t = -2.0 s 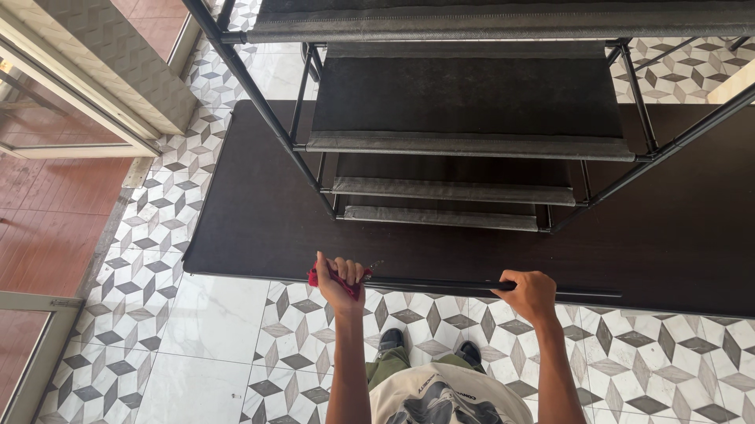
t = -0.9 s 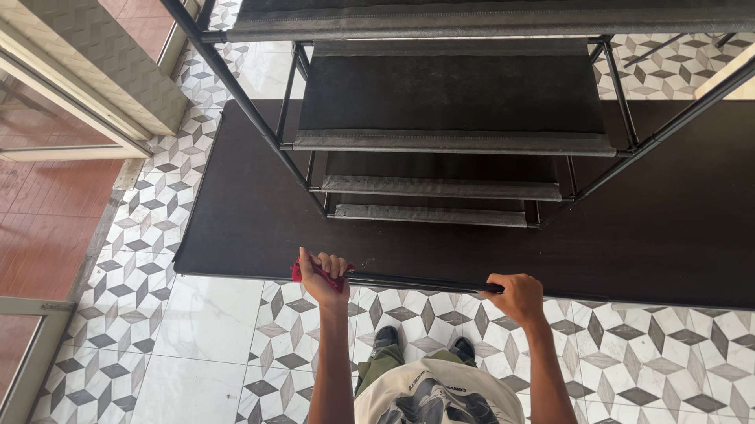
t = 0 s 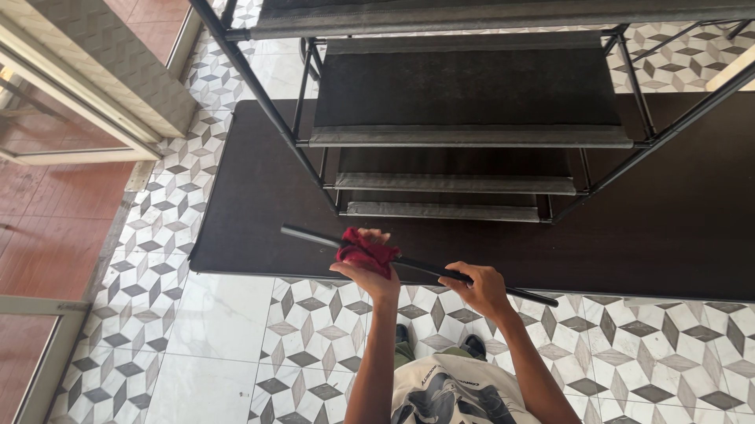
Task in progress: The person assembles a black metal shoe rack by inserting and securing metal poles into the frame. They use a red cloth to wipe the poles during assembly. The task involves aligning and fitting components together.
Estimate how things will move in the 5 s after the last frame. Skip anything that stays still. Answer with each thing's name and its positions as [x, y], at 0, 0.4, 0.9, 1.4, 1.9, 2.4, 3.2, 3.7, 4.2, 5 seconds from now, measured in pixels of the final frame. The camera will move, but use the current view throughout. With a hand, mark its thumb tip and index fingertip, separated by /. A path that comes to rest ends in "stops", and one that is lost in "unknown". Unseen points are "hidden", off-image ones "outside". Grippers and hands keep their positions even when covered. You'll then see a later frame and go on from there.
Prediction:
black metal pole: [420, 266] [410, 258] [453, 272] [455, 277] [440, 272] [442, 275] [462, 278] [460, 279] [464, 280] [452, 275]
red cloth: [367, 253] [385, 245] [331, 238] [324, 237] [366, 237] [354, 240] [355, 245] [357, 254] [341, 257] [365, 246]
left hand: [331, 264]/[365, 234] [372, 246]/[375, 230] [316, 238]/[323, 226] [309, 238]/[321, 222] [354, 238]/[359, 224] [348, 241]/[355, 232] [349, 246]/[356, 236] [346, 254]/[356, 247] [329, 258]/[337, 249] [356, 244]/[363, 240]
right hand: [440, 282]/[448, 270] [433, 279]/[441, 267] [477, 289]/[485, 277] [480, 296]/[488, 285] [461, 293]/[467, 283] [460, 294]/[468, 283] [476, 292]/[483, 281] [473, 293]/[477, 281] [482, 293]/[486, 282] [469, 289]/[474, 278]

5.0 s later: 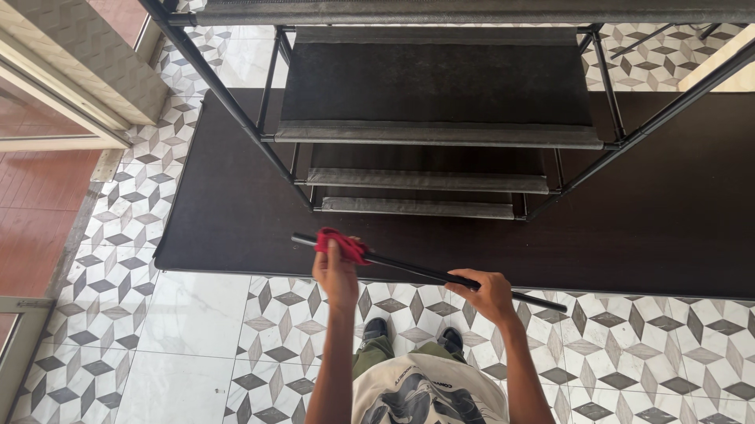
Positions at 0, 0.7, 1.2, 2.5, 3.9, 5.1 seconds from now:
black metal pole: [429, 273] [436, 276] [397, 274] [381, 257] [397, 268] [380, 273]
red cloth: [341, 245] [306, 261] [347, 270] [371, 254] [375, 262] [371, 269]
left hand: [331, 244]/[339, 239] [289, 255]/[296, 248] [318, 243]/[334, 255] [349, 226]/[365, 245] [355, 234]/[371, 254] [356, 245]/[368, 261]
right hand: [447, 287]/[452, 276] [467, 287]/[475, 276] [430, 291]/[443, 277] [430, 280]/[434, 269] [428, 284]/[440, 288] [410, 284]/[420, 283]

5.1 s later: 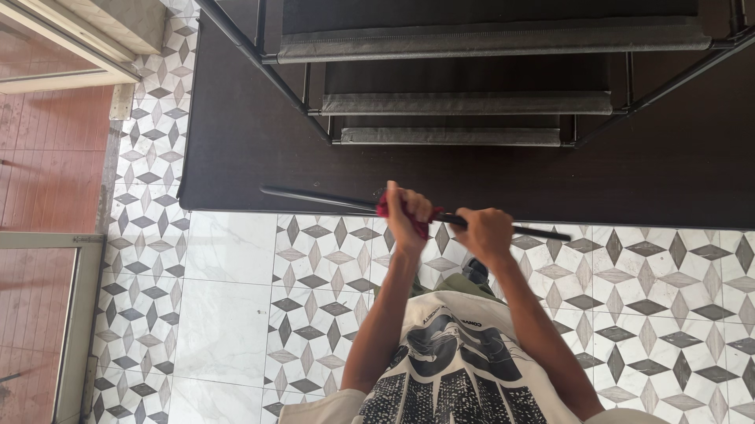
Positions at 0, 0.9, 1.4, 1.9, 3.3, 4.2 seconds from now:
black metal pole: [416, 213] [455, 216] [434, 220] [418, 219] [399, 219] [448, 219]
red cloth: [407, 211] [316, 207] [390, 217] [379, 214] [410, 222] [361, 214]
left hand: [390, 185]/[403, 202] [282, 182]/[302, 202] [364, 190]/[383, 213] [349, 187]/[372, 210] [384, 193]/[403, 213] [333, 189]/[350, 208]
right hand: [448, 222]/[459, 221] [492, 216]/[505, 219] [458, 222]/[467, 223] [453, 230]/[460, 226] [439, 232]/[447, 225] [470, 223]/[478, 218]

